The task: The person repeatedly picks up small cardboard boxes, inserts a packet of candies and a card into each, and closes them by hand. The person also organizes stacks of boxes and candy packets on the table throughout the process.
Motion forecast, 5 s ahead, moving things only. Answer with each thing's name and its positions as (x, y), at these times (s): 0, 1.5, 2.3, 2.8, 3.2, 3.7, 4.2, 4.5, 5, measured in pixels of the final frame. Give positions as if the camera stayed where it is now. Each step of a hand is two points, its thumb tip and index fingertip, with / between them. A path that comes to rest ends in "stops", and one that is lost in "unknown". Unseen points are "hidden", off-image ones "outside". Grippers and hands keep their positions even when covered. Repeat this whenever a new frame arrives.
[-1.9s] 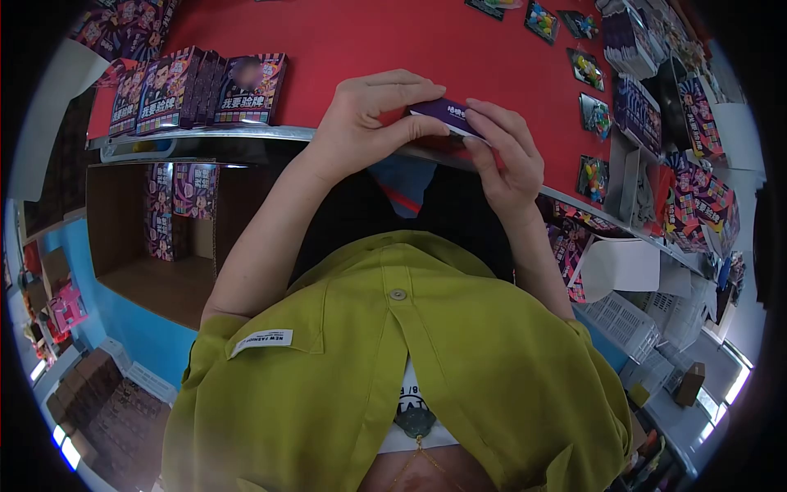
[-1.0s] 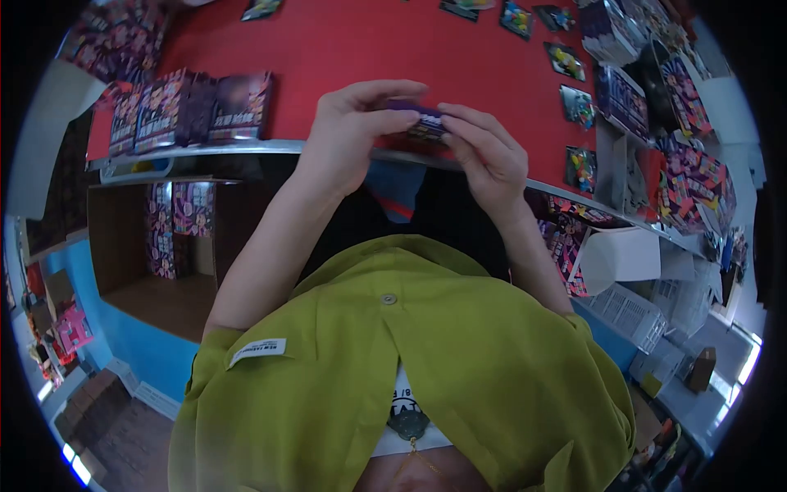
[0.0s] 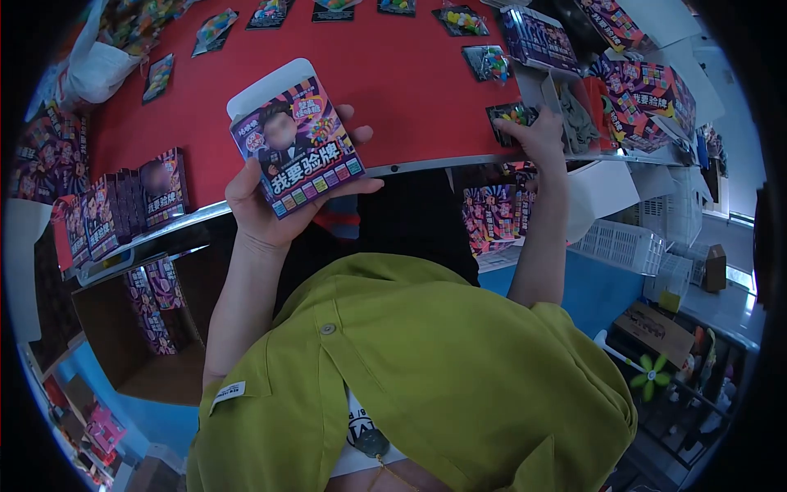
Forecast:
purple printed cardboard box: (296, 141) (336, 176) (306, 148) (306, 153) (322, 148) (302, 153) (296, 154) (304, 155) (304, 164)
clear packet of colorful candies: (518, 118) (381, 75) (346, 55) (312, 97) (315, 117) hidden hidden hidden hidden
black printed cards: (505, 124) (348, 106) hidden hidden hidden hidden hidden hidden hidden
left hand: (249, 157)/(320, 95) (345, 183)/(365, 153) (312, 186)/(346, 122) (321, 198)/(333, 126) (336, 208)/(349, 138) (317, 196)/(322, 135) (277, 136)/(290, 118) (278, 142)/(286, 117) (298, 166)/(296, 145)
right hand: (495, 125)/(542, 109) (346, 108)/(364, 48) (326, 77)/(318, 46) (297, 108)/(311, 74) (332, 90)/(325, 87) (320, 142)/(304, 135) (338, 130)/(334, 83) (340, 134)/(326, 100) (334, 159)/(324, 143)

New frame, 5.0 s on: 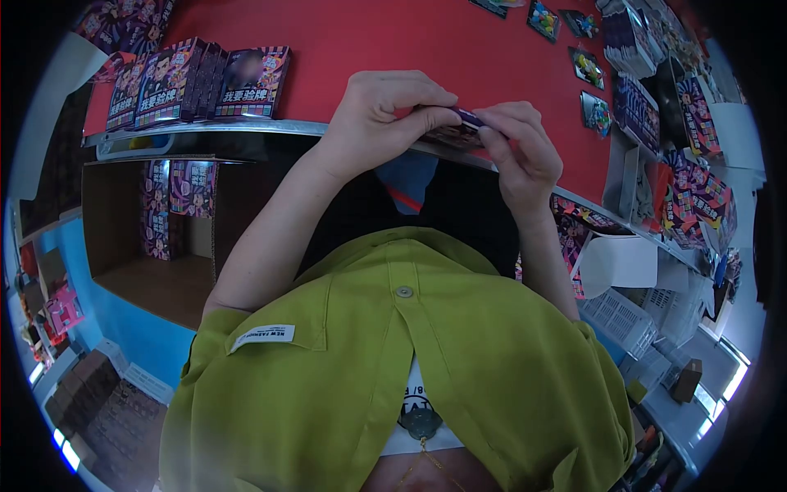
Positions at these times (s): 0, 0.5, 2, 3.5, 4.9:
purple printed cardboard box: (460, 127) (457, 126) (248, 77) stops
purple printed cardboard box: (637, 114) (637, 114) (638, 112) (492, 126) (517, 129)
left hand: (449, 125)/(456, 105) (437, 125)/(457, 99) (361, 146)/(329, 110) (490, 120)/(483, 108) (474, 95)/(486, 90)
right hand: (479, 136)/(481, 118) (474, 135)/(474, 116) (642, 116)/(664, 134) (514, 110)/(517, 122) (507, 148)/(512, 123)

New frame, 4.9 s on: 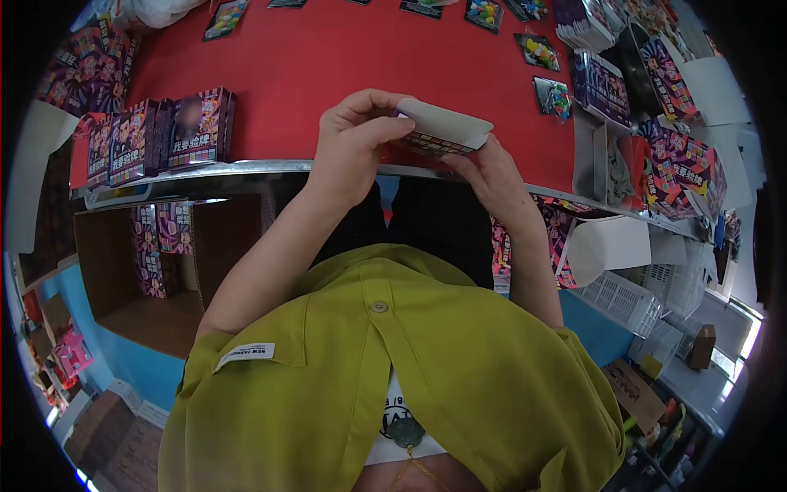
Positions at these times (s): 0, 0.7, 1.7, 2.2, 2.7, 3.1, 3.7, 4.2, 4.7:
purple printed cardboard box: (439, 135) (432, 147) (434, 146) (414, 122) (411, 106) (407, 118) (386, 125) (387, 130) (439, 158)
clear packet of colorful candies: (557, 100) (557, 100) (557, 100) (557, 100) (557, 100) (559, 97) (565, 98) (569, 103) (544, 71)
black printed cards: (546, 96) (546, 96) (546, 96) (546, 96) (546, 96) (546, 96) (551, 97) (556, 106) (497, 70)
left hand: (395, 110)/(407, 102) (418, 156)/(431, 120) (413, 148)/(422, 127) (381, 91)/(413, 96) (406, 109)/(432, 78) (400, 124)/(427, 92) (382, 129)/(415, 96) (390, 135)/(423, 105) (450, 158)/(473, 157)
right hand: (447, 154)/(452, 126) (445, 162)/(448, 136) (457, 152)/(451, 133) (441, 182)/(443, 159) (565, 103)/(568, 108) (539, 92)/(575, 100) (537, 94)/(589, 108) (547, 102)/(595, 115) (510, 69)/(533, 44)

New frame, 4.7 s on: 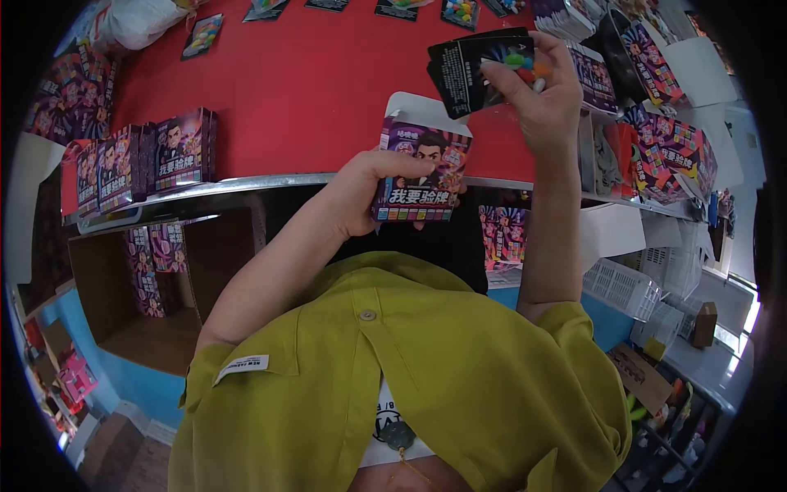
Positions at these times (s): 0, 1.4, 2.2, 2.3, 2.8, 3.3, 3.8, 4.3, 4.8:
purple printed cardboard box: (421, 165) (405, 147) (389, 135) (395, 137) (403, 149) (403, 151) (196, 141) (203, 140) (192, 148)
clear packet of colorful candies: (521, 69) (411, 92) hidden hidden hidden hidden hidden hidden hidden
left hand: (431, 164)/(456, 161) (408, 184)/(425, 133) (355, 114)/(380, 100) (353, 118)/(382, 105) (377, 166)/(388, 142) (378, 161)/(385, 138) (245, 158)/(214, 122) (199, 131)/(177, 99) (197, 110)/(190, 104)
right hand: (487, 69)/(510, 41) (406, 76)/(408, 66) (417, 136)/(408, 107) (439, 126)/(421, 97) (407, 161)/(402, 136) (412, 160)/(404, 139) (226, 108)/(217, 99) (350, 56)/(350, 43) (566, 73)/(596, 79)

